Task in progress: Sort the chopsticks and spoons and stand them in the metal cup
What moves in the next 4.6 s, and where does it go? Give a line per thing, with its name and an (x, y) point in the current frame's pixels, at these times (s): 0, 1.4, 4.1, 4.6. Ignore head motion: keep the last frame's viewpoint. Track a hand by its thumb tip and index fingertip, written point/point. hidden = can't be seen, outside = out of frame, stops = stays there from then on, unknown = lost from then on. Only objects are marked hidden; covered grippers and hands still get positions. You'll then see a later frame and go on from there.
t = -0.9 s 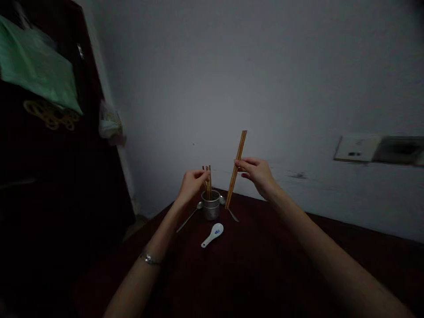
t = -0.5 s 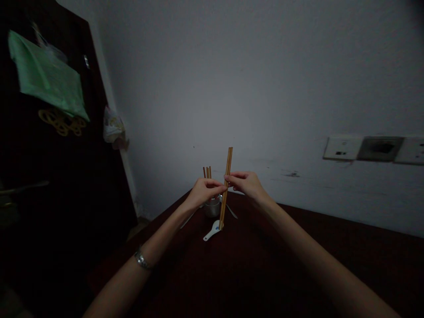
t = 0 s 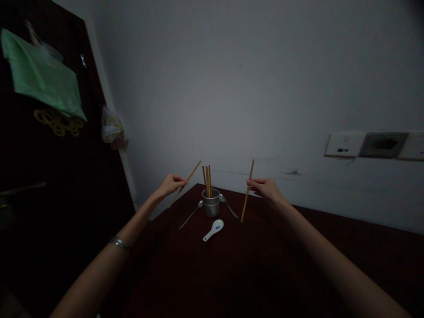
wooden chopstick: (186, 182) (188, 205) stops
wooden chopstick: (247, 191) (242, 209) stops
wooden chopstick: hidden hidden (234, 181) (233, 246)
wooden chopstick: hidden hidden (237, 180) (236, 245)
left hand: (188, 183)/(186, 186) (196, 188)/(196, 189) unknown
right hand: (247, 181)/(246, 183) (235, 190)/(237, 195) (237, 168)/(238, 167) (232, 224)/(234, 223)

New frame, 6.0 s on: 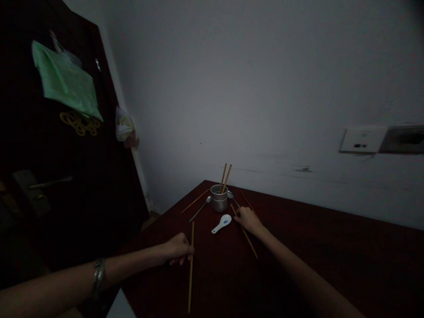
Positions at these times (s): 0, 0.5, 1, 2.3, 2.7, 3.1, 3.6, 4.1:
wooden chopstick: (191, 265) (213, 265) (214, 258) stops
wooden chopstick: hidden hidden hidden (226, 173) (217, 157) (197, 175) hidden hidden
wooden chopstick: hidden hidden hidden (229, 173) (240, 162) (267, 196) (266, 201) (265, 200)
left hand: (195, 252)/(189, 260) (215, 253)/(207, 265) (214, 207)/(205, 215) (224, 179)/(226, 177) (217, 154)/(216, 150) (201, 176)/(204, 174) unknown
right hand: (236, 219)/(237, 218) (236, 214)/(236, 213) (239, 194)/(238, 194) (225, 175)/(224, 179) (244, 157)/(241, 160) (256, 191)/(257, 194) (259, 201)/(262, 203) (251, 198)/(252, 200)

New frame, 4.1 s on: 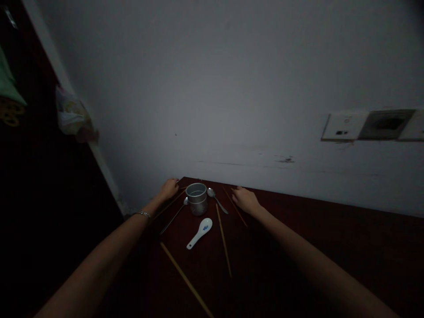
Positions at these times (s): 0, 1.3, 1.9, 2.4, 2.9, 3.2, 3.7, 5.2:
wooden chopstick: (236, 208) (236, 208) (236, 208) (238, 211) (237, 242) (234, 249) (239, 243) (239, 243)
wooden chopstick: (249, 201) (250, 214) stops
long metal spoon: (175, 216) (143, 253) outside outside outside outside outside (128, 300)
long metal spoon: (217, 201) (219, 205) (233, 217) (233, 217) (233, 217) (233, 217) (235, 218) (223, 205)
left hand: (178, 184)/(179, 182) (152, 251)/(148, 252) (129, 291)/(116, 311) (131, 298)/outside (136, 292)/(118, 317) (139, 291)/(119, 315) (136, 292)/(119, 313) unknown
right hand: (233, 196)/(234, 197) (224, 208)/(223, 207) (248, 203)/(251, 201) (245, 213)/(246, 211) (234, 244)/(238, 234) (232, 252)/(236, 249) (235, 226)/(237, 225) (226, 203)/(225, 205)

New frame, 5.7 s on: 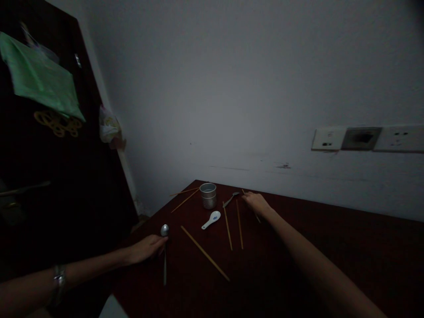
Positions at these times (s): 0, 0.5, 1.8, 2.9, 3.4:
left hand: (169, 237)/(160, 256) (185, 243)/(175, 259) (281, 225)/(273, 217) stops
right hand: (246, 200)/(243, 201) (291, 220)/(284, 217) (398, 271)/(387, 259) (405, 279)/(390, 263) (403, 280)/(390, 263)

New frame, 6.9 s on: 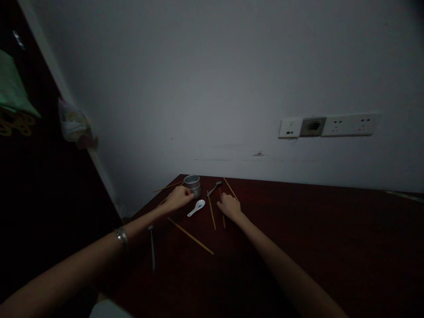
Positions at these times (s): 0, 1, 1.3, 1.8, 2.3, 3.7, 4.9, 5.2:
wooden chopstick: (223, 209) (222, 210) (223, 213) (225, 214) (229, 216) (283, 205) (298, 220) (300, 228)
wooden chopstick: (211, 210) (212, 212) (210, 212) (206, 209) (207, 212) (276, 203) (291, 221) (292, 228)
left hand: (192, 196)/(190, 202) (215, 207)/(212, 206) (214, 210)/(211, 207) (211, 207)/(207, 204) (211, 212)/(209, 207) (283, 200)/(280, 206) (299, 219)/(293, 222) (301, 220)/(294, 225)
right hand: (218, 202)/(222, 200) (219, 205)/(222, 203) (220, 207)/(223, 204) (221, 207)/(225, 206) (225, 208)/(228, 207) (279, 197)/(281, 205) (290, 188)/(289, 188) (287, 193)/(286, 193)

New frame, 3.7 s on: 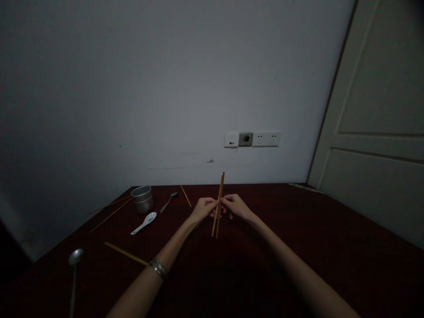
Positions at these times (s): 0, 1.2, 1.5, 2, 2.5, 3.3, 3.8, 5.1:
wooden chopstick: (220, 206) (229, 218) (229, 224) (222, 237) (217, 245) (215, 249) (215, 248) hidden
wooden chopstick: (217, 205) (227, 217) (227, 223) (220, 235) (214, 244) (211, 248) (210, 247) hidden
left hand: (221, 201)/(221, 207) (230, 216)/(228, 220) (231, 216)/(228, 222) (221, 219)/(219, 223) (219, 228)/(215, 225) (217, 229)/(213, 228) (218, 227)/(212, 226) (108, 255)/(117, 252)
right hand: (220, 199)/(221, 207) (227, 191)/(227, 191) (225, 195)/(225, 195) (217, 206)/(219, 207) (220, 209)/(222, 212) (229, 206)/(229, 208) (230, 207)/(230, 207) (184, 196)/(187, 197)

